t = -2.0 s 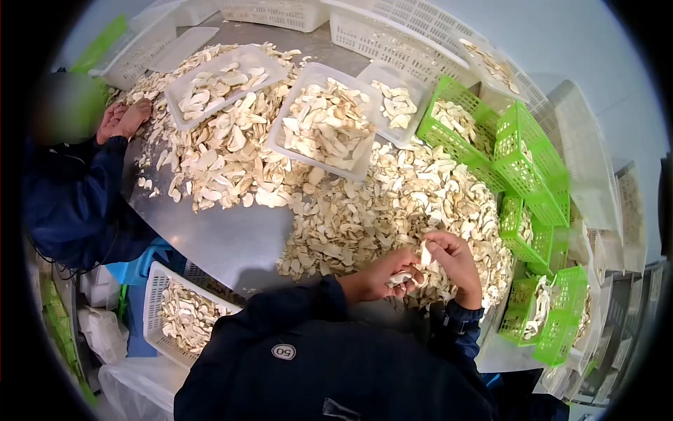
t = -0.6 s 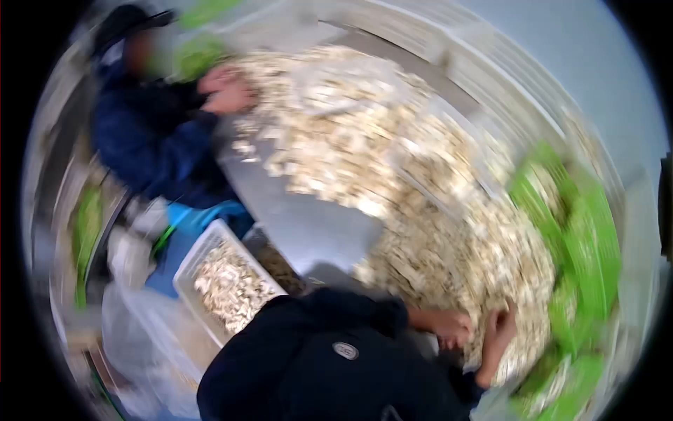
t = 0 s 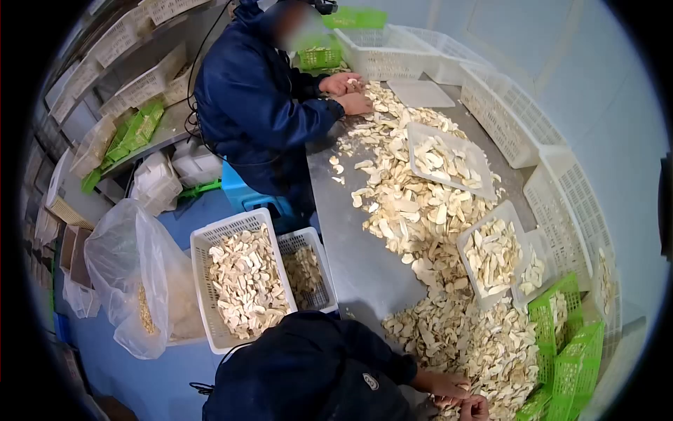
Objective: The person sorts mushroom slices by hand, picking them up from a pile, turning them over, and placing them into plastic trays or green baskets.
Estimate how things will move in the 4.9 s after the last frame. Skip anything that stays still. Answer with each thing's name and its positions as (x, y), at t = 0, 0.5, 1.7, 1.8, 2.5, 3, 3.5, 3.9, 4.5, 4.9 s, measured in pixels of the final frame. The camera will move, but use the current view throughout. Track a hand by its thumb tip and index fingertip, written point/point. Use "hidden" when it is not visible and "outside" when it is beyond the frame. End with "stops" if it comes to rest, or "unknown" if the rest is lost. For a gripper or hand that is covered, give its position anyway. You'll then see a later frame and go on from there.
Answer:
small oval mushroom slice: hidden hidden hidden hidden hidden hidden hidden (408, 412) (408, 412) outside
left hand: (466, 390)/(459, 396) (446, 419)/outside (443, 416)/(428, 418) (442, 416)/(428, 417) (452, 403)/(449, 404) outside (461, 405)/(450, 412) (455, 404)/(446, 412) stops
right hand: (470, 399)/(467, 400) (481, 403)/(485, 400) (458, 401)/(474, 393) (459, 402)/(471, 395) (485, 400)/(489, 399) (454, 394)/(461, 388) (460, 409)/(461, 406) (455, 409)/(461, 407) (406, 414)/(417, 411) (420, 419)/(426, 418)

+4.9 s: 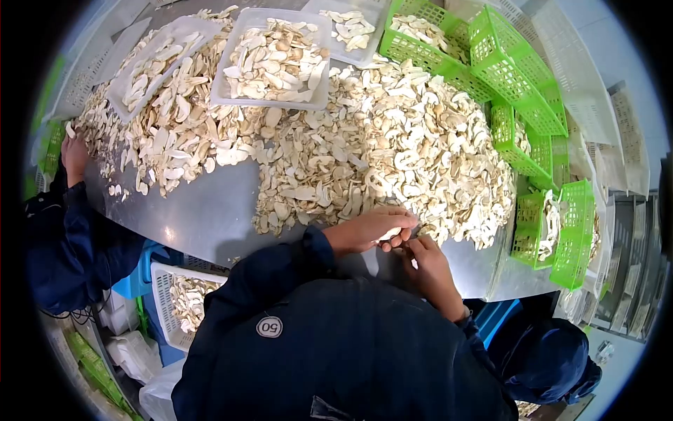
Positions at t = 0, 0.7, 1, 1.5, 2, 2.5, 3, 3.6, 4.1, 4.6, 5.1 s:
handful of mushroom slices: (390, 234) (390, 227) (389, 227) (387, 223) (387, 220) (389, 238) (386, 223) (397, 222) (389, 221) stops
small mushroom fragment: hidden hidden hidden hidden (429, 177) (466, 98) hidden hidden hidden hidden hidden
small white mushroom slice: hidden hidden hidden hidden hidden hidden (418, 138) (403, 199) hidden hidden hidden
left hand: (417, 219)/(407, 235) (406, 207)/(413, 224) (408, 216)/(411, 220) (409, 201)/(406, 213) (403, 198)/(401, 207) (417, 226)/(416, 232) (407, 204)/(410, 207) (412, 209)/(406, 216) (407, 206)/(411, 205) (403, 203)/(412, 206) (403, 195)/(409, 207)
right hand: (406, 255)/(408, 249) (415, 193)/(417, 181) (422, 188)/(419, 175) (424, 195)/(422, 188) (431, 189)/(429, 177) (473, 96)/(469, 90) (424, 145)/(423, 134) (414, 200)/(410, 204) (433, 142)/(437, 134) (426, 160)/(425, 168) (370, 118)/(366, 100)

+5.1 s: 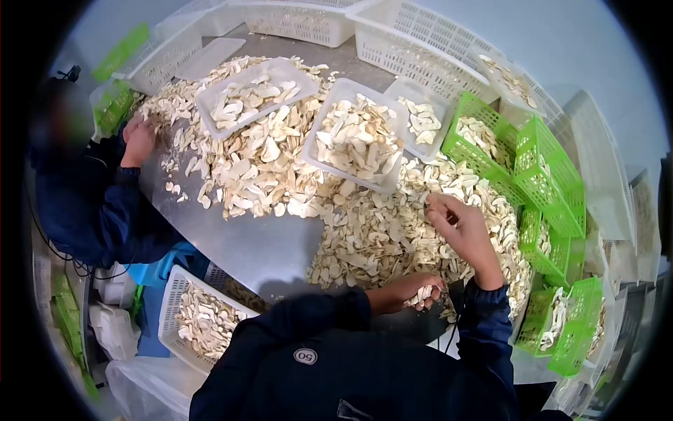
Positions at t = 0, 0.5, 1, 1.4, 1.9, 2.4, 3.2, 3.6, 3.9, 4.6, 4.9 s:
long thin mushroom slice: hidden hidden hidden hidden hidden (369, 147) (366, 173) (364, 191) (495, 235) hidden hidden
left hand: (439, 279)/(441, 290) (440, 281)/(441, 292) (439, 276)/(436, 291) (439, 278)/(439, 290) (440, 278)/(437, 290) (437, 275)/(442, 286) (436, 278)/(438, 289) (437, 279)/(442, 289) (433, 294)/(444, 292) (439, 287)/(440, 297) (428, 310)/(443, 293)
right hand: (433, 216)/(432, 201) (475, 228)/(475, 215) (376, 174)/(373, 154) (400, 167)/(397, 158) (386, 146)/(383, 134) (376, 148)/(376, 147) (345, 167)/(354, 168) (388, 199)/(380, 188) (499, 252)/(504, 247) (511, 294)/(512, 290) (482, 283)/(489, 278)

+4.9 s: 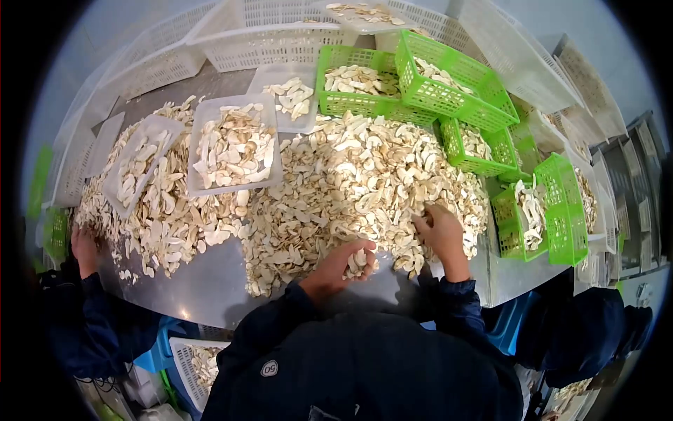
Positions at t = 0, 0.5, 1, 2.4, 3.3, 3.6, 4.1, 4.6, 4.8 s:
narrow curved mushroom slice: hidden hidden hidden hidden (392, 210) (405, 223) hidden hidden hidden
short white mushroom slice: hidden hidden hidden hidden hidden hidden hidden (414, 204) (401, 221)
left hand: (368, 272)/(376, 250) (364, 274)/(378, 250) (368, 257)/(376, 252) (358, 238)/(377, 246) (363, 241)/(372, 247) stops
right hand: (418, 218)/(425, 210) (399, 225)/(401, 216) (398, 222)/(396, 214) (387, 218)/(388, 207) (401, 204)/(391, 202) (408, 210)/(400, 215) (457, 187)/(454, 182) (419, 207)/(419, 217) (410, 218)/(408, 225)

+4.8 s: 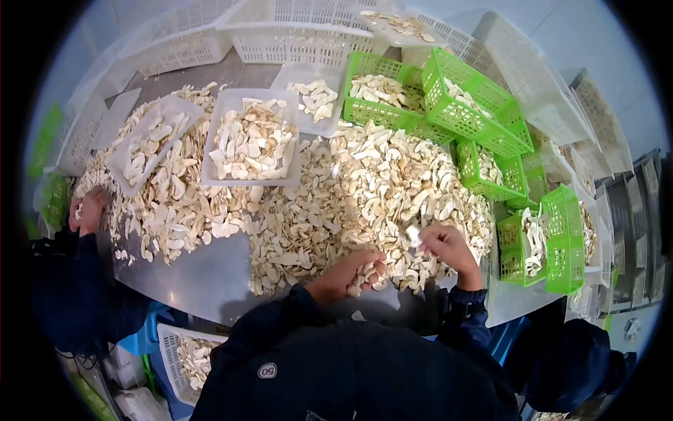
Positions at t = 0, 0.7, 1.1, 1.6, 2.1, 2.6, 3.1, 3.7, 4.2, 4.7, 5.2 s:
long pale mushroom slice: hidden hidden hidden hidden hidden (415, 232) (367, 275) (369, 270) hidden hidden hidden
left hand: (376, 255)/(383, 260) (374, 251)/(381, 259) (376, 253)/(382, 260) (376, 254)/(383, 260) (378, 264)/(388, 261) (373, 254)/(386, 254) (367, 286)/(386, 258) (370, 276)/(383, 256) (373, 279)/(384, 250) (374, 257)/(389, 260) (374, 257)/(389, 260)
right hand: (423, 234)/(419, 241) (374, 322)/(373, 308) (366, 316)/(361, 302) (375, 305)/(371, 289) (418, 241)/(416, 233) (416, 234)/(420, 242) (420, 228)/(422, 230) (352, 311)/(340, 300) (411, 275)/(415, 268) (417, 234)/(419, 223) (411, 240)/(406, 232)

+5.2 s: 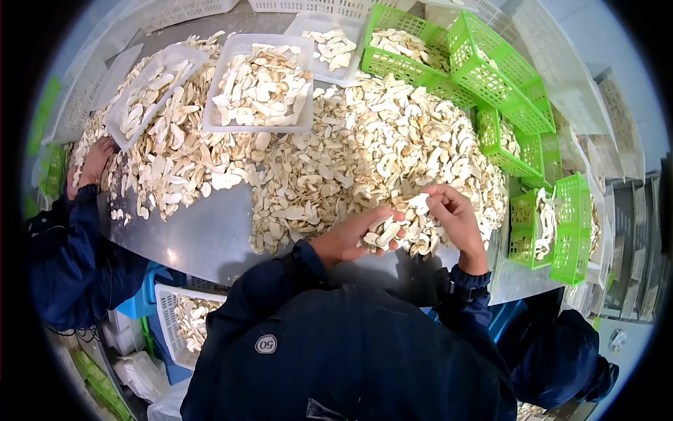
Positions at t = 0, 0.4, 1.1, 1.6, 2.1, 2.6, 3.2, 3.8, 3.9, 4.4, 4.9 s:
handful of mushroom slices: (384, 233) (381, 234) (381, 235) (377, 230) (375, 227) (360, 222) (211, 38) hidden hidden hidden hidden
long pale mushroom slice: hidden (434, 149) (432, 177) hidden hidden hidden hidden hidden hidden hidden hidden
elongated white mushroom slice: hidden hidden hidden hidden hidden hidden hidden hidden hidden (408, 166) (420, 181)
left hand: (389, 216)/(404, 221) (386, 209)/(402, 223) (387, 215)/(401, 222) (380, 247)/(401, 216) (377, 246)/(402, 210) (368, 248)/(379, 195) (199, 17)/(223, 13) (230, 12)/(236, 20) (245, 2)/(250, 12) (406, 173)/(404, 153) (411, 192)/(424, 173)
right hand: (429, 203)/(424, 193) (434, 166)/(431, 153) (447, 183)/(447, 181) (413, 138)/(421, 139) (418, 181)/(414, 178) (435, 197)/(431, 194) (446, 217)/(441, 215) (454, 204)/(447, 204) (460, 203)/(453, 202) (424, 223)/(418, 221) (436, 209)/(436, 191)

